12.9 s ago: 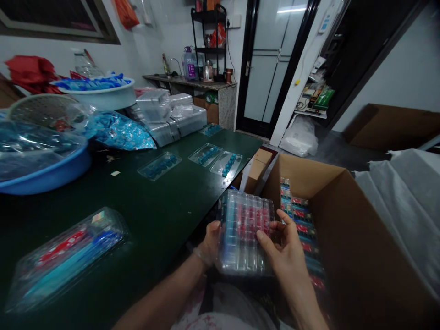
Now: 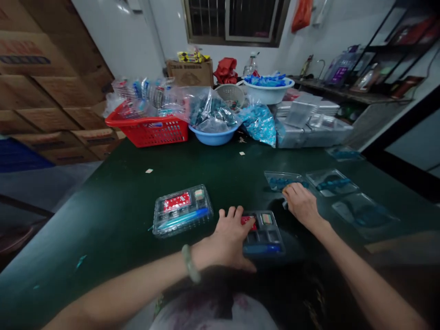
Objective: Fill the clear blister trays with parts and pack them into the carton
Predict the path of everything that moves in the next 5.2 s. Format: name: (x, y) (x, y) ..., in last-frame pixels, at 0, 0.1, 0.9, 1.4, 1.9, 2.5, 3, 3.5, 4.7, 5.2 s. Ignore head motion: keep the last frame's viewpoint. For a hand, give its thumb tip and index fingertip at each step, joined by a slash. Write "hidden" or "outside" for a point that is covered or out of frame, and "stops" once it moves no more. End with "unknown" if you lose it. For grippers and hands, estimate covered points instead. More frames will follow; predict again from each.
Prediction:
clear blister tray with red card and blue pen: (256, 233) (257, 228) (261, 236) (261, 236) (261, 236) (261, 226) (114, 198) (105, 213) stops
clear blister lid with teal parts: (285, 182) (287, 184) (233, 191) (232, 194) (263, 217) (260, 220) (114, 193) (115, 202) stops
clear blister lid with teal parts: (364, 214) (364, 214) (364, 214) (364, 214) (364, 214) (364, 214) (364, 214) (364, 214) (203, 224) (183, 198)
left hand: (256, 277)/(255, 218) (262, 268)/(257, 209) (260, 219)/(221, 168) (220, 185)/(241, 171) (267, 236)/(275, 197) (267, 254)/(280, 212) (127, 200)/(122, 180) (188, 207)/(194, 184) (223, 240)/(191, 204) (195, 223)/(192, 177)
right hand: (287, 192)/(284, 194) (291, 194)/(287, 196) (249, 220)/(241, 224) (315, 211)/(311, 202) (295, 227)/(292, 222) (295, 232)/(293, 225) (285, 229)/(286, 223) (377, 239)/(379, 231) (203, 271)/(197, 281) (235, 223)/(232, 212)

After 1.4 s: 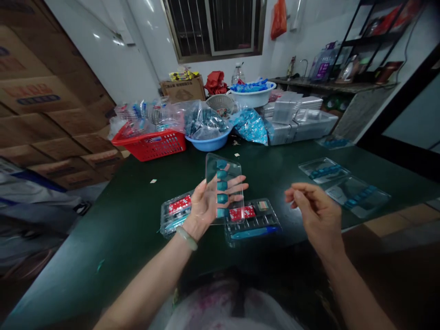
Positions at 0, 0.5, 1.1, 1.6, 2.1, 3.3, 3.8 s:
clear blister tray with red card and blue pen: (252, 221) (252, 221) (257, 216) (125, 207) (119, 221) stops
clear blister lid with teal parts: (223, 188) (254, 205) (256, 212) (125, 203) (126, 211) stops
clear blister lid with teal parts: (357, 196) (357, 196) (357, 196) (357, 196) (357, 196) (202, 217) (184, 198)
left hand: (210, 179)/(230, 168) (256, 219)/(263, 187) (264, 241)/(272, 202) (136, 208)/(131, 191) (190, 207)/(193, 186) (218, 226)/(190, 200) (196, 219)/(190, 179)
right hand: (296, 193)/(293, 186) (288, 213)/(286, 209) (289, 218)/(288, 212) (281, 218)/(282, 212) (368, 216)/(369, 208) (199, 245)/(196, 255) (228, 212)/(226, 204)

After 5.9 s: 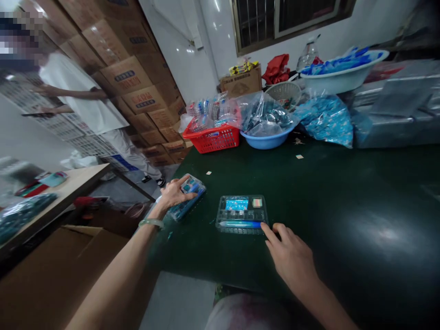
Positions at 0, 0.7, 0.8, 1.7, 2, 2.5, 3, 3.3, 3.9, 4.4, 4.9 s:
clear blister tray with blue card and blue pen: (241, 214) (247, 217) (254, 219) (259, 223) (260, 223) (261, 224) (258, 223) (262, 220) (261, 232) (261, 232) (264, 229)
clear blister lid with teal parts: outside outside outside outside outside outside outside outside (261, 180) (264, 205) (264, 223)
small pale square eraser: (299, 157) (299, 157) (299, 157) (299, 157) (300, 156) (279, 214) stops
left hand: (196, 193)/(189, 176) (235, 209)/(234, 188) (255, 230)/(258, 206) (258, 211)/(264, 204) (248, 207)/(254, 199) (249, 221)/(257, 210) (245, 215)/(251, 202) (258, 213)/(265, 201) (288, 219)/(246, 162) (259, 235)/(270, 188) (271, 256)/(283, 214)
right hand: (272, 239)/(262, 225) (279, 240)/(270, 230) (284, 244)/(274, 233) (302, 153)/(299, 150) (300, 155)/(301, 157) (285, 209)/(285, 214) (395, 186)/(383, 183) outside (284, 205)/(280, 214) (318, 221)/(312, 216) (304, 240)/(300, 239)

